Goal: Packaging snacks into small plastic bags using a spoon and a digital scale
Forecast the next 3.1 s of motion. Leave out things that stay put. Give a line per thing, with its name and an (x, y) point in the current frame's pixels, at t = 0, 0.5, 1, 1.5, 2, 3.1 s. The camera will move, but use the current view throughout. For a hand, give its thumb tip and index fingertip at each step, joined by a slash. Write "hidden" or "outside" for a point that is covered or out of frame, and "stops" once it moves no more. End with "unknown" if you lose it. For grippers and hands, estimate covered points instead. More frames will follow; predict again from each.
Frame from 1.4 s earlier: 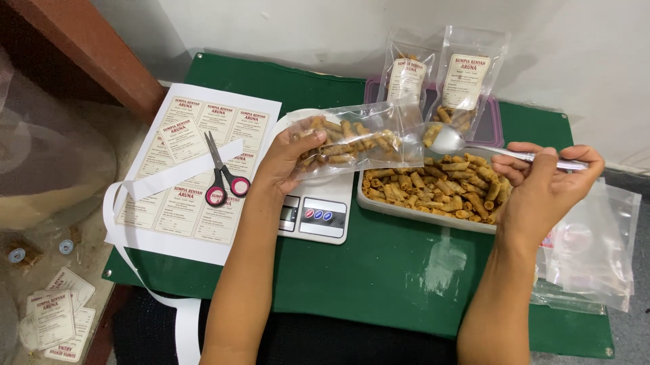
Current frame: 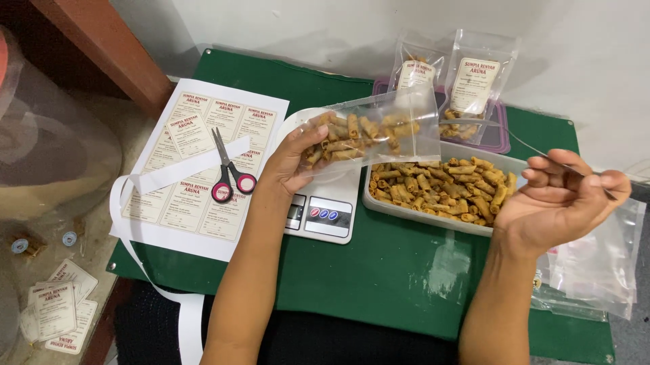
clear unlabeled plastic bag of snack rolls: (368, 132) (367, 123) (364, 121) (328, 91) (335, 86) (239, 168)
metal spoon: (533, 149) (446, 161) (430, 201) (417, 202) stops
left hand: (328, 129)/(333, 115) (318, 126)/(328, 111) (322, 124)/(330, 113) (288, 119)/(307, 103) (293, 127)/(316, 114) (252, 187)/(249, 165)
right hand: (589, 178)/(596, 180) (456, 164)/(469, 172) (433, 253)/(430, 217) (459, 187)/(470, 190) (347, 219)/(364, 198) (308, 232)/(313, 218)

